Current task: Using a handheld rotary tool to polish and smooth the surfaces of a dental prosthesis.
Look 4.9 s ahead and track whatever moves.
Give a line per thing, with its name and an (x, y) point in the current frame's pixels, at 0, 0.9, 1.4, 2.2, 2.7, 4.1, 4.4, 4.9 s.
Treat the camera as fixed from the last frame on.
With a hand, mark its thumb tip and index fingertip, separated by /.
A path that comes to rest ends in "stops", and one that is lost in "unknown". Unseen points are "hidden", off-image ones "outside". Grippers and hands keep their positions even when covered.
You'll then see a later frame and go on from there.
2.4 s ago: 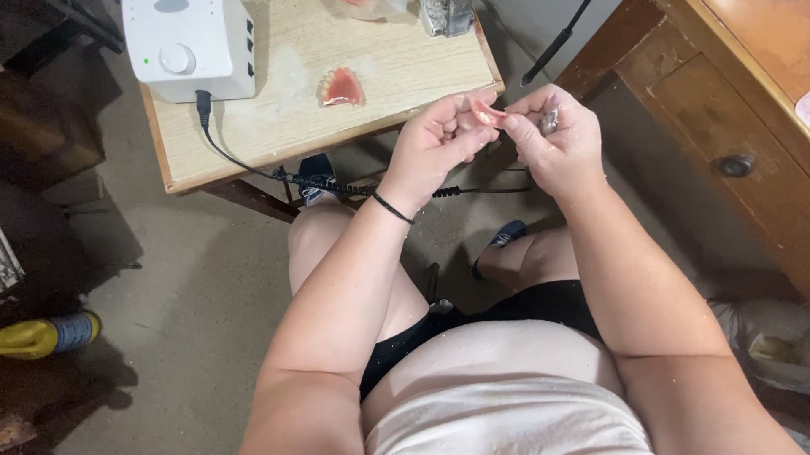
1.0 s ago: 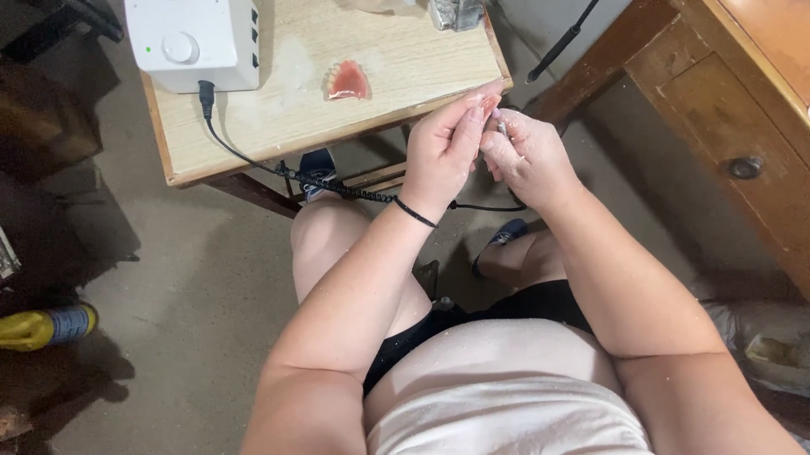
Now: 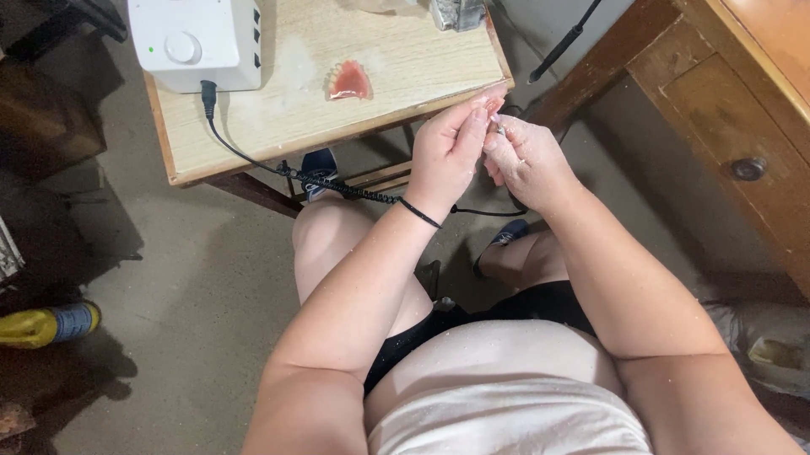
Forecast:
pink lower denture with white teeth: (492, 106) (491, 107) (500, 106) (494, 117) (481, 136) stops
left hand: (481, 108)/(497, 90) (484, 109)/(497, 91) (490, 112)/(503, 87) (487, 106)/(507, 103) (472, 104)/(492, 99) (476, 105)/(501, 104) (475, 106)/(501, 106) (468, 103)/(494, 102)
right hand: (480, 134)/(491, 171) (484, 134)/(493, 177) (515, 108)/(500, 141) (502, 111)/(495, 159) (477, 155)/(491, 179) (479, 151)/(486, 167) (480, 157)/(493, 174) (476, 149)/(487, 175)

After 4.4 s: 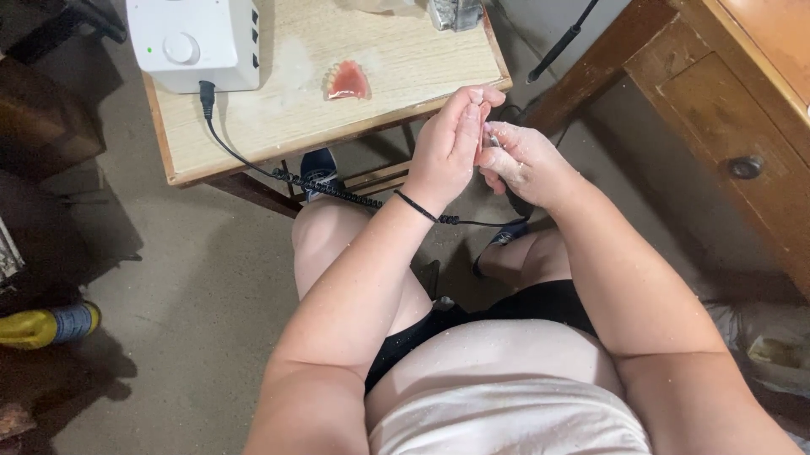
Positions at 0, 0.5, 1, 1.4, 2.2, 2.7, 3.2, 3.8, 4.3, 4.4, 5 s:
pink lower denture with white teeth: (481, 130) (476, 131) (474, 131) (467, 124) (474, 132) (476, 135) (475, 135) (475, 116) (475, 107) (479, 110) (515, 110)
corded rotary handpiece with pink bit: (508, 174) (504, 175) (504, 176) (507, 176) (509, 174) (514, 172) (512, 172) (521, 151) (531, 146) (534, 143) (542, 144)
left hand: (472, 105)/(498, 105) (465, 102)/(491, 101) (463, 101)/(489, 97) (455, 93)/(481, 91) (461, 98)/(488, 99) (471, 98)/(494, 105) (465, 97)/(490, 101) (471, 103)/(482, 70) (488, 111)/(482, 92) (486, 108)/(473, 107) (507, 134)/(495, 132)
right hand: (478, 156)/(490, 173) (473, 148)/(484, 174) (474, 145)/(488, 177) (492, 163)/(495, 183) (467, 154)/(491, 172) (465, 160)/(479, 168) (469, 153)/(491, 170) (482, 133)/(493, 135) (494, 118)/(507, 129) (510, 116)/(510, 126) (530, 104)/(510, 117)

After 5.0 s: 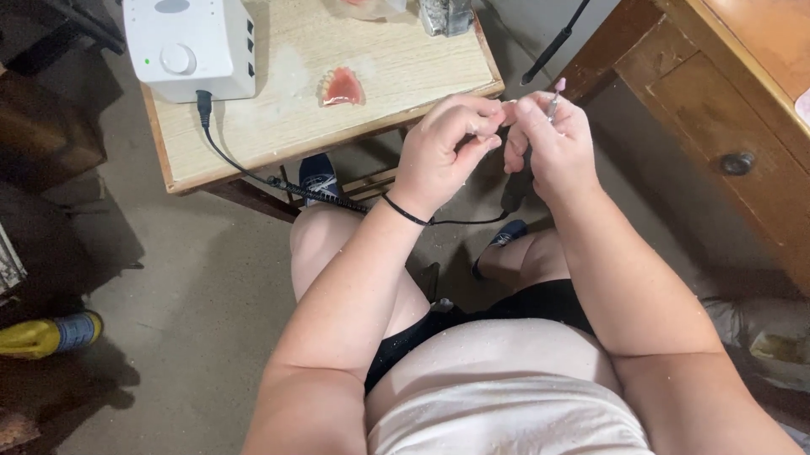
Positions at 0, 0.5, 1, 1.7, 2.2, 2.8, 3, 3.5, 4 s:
pink lower denture with white teeth: (506, 112) (506, 132) (492, 131) (486, 127) (483, 127) stops
corded rotary handpiece with pink bit: (534, 145) (546, 144) (542, 144) (545, 171) (542, 173) (542, 174) (540, 174) (546, 169) (547, 170)
left hand: (499, 136)/(488, 135) (488, 136)/(501, 108) (495, 143)/(502, 122) (486, 139)/(489, 126) (485, 139)/(487, 126) (482, 136)/(487, 124) (482, 136)/(487, 121) (482, 137)/(490, 127) (480, 139)/(489, 130)
right hand: (521, 106)/(502, 119) (524, 110)/(510, 127) (517, 115)/(512, 123) (492, 163)/(514, 170) (488, 164)/(512, 175) (482, 155)/(508, 175) (483, 159)/(508, 175) (487, 158)/(513, 164) (483, 162)/(499, 166)

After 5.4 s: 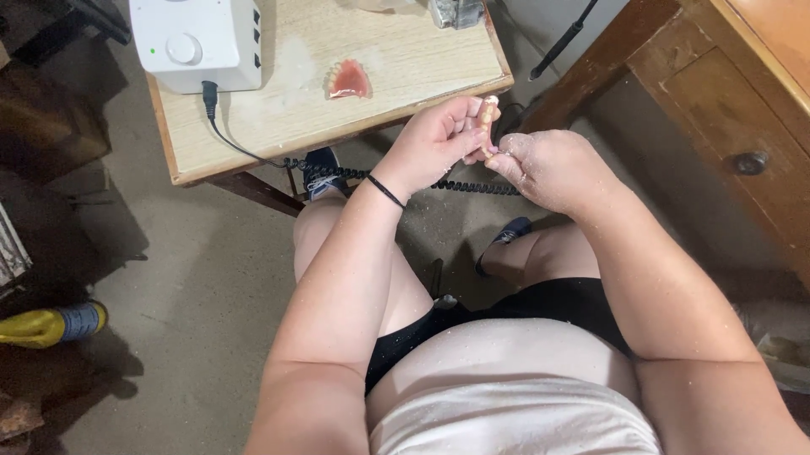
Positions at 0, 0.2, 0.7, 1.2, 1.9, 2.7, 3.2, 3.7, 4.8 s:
pink lower denture with white teeth: (486, 126) (488, 125) (490, 123) (489, 119) (486, 126) (491, 142) stops
corded rotary handpiece with pink bit: (549, 169) (550, 167) (546, 168) (544, 160) (534, 158) (535, 156) (534, 157) (550, 149) (549, 159)
left hand: (486, 132)/(496, 125) (486, 130)/(497, 122) (489, 132)/(497, 120) (489, 122)/(496, 114) (484, 120)/(494, 101) (489, 137)/(501, 130) (494, 132)/(502, 130) (496, 129)/(499, 122) (494, 134)/(498, 133)
right hand: (492, 157)/(511, 166) (496, 151)/(514, 164) (485, 149)/(503, 164) (490, 144)/(508, 154) (498, 160)/(513, 157) (483, 151)/(503, 160) (492, 147)/(506, 167) (490, 136)/(513, 141) (491, 140)/(506, 153)

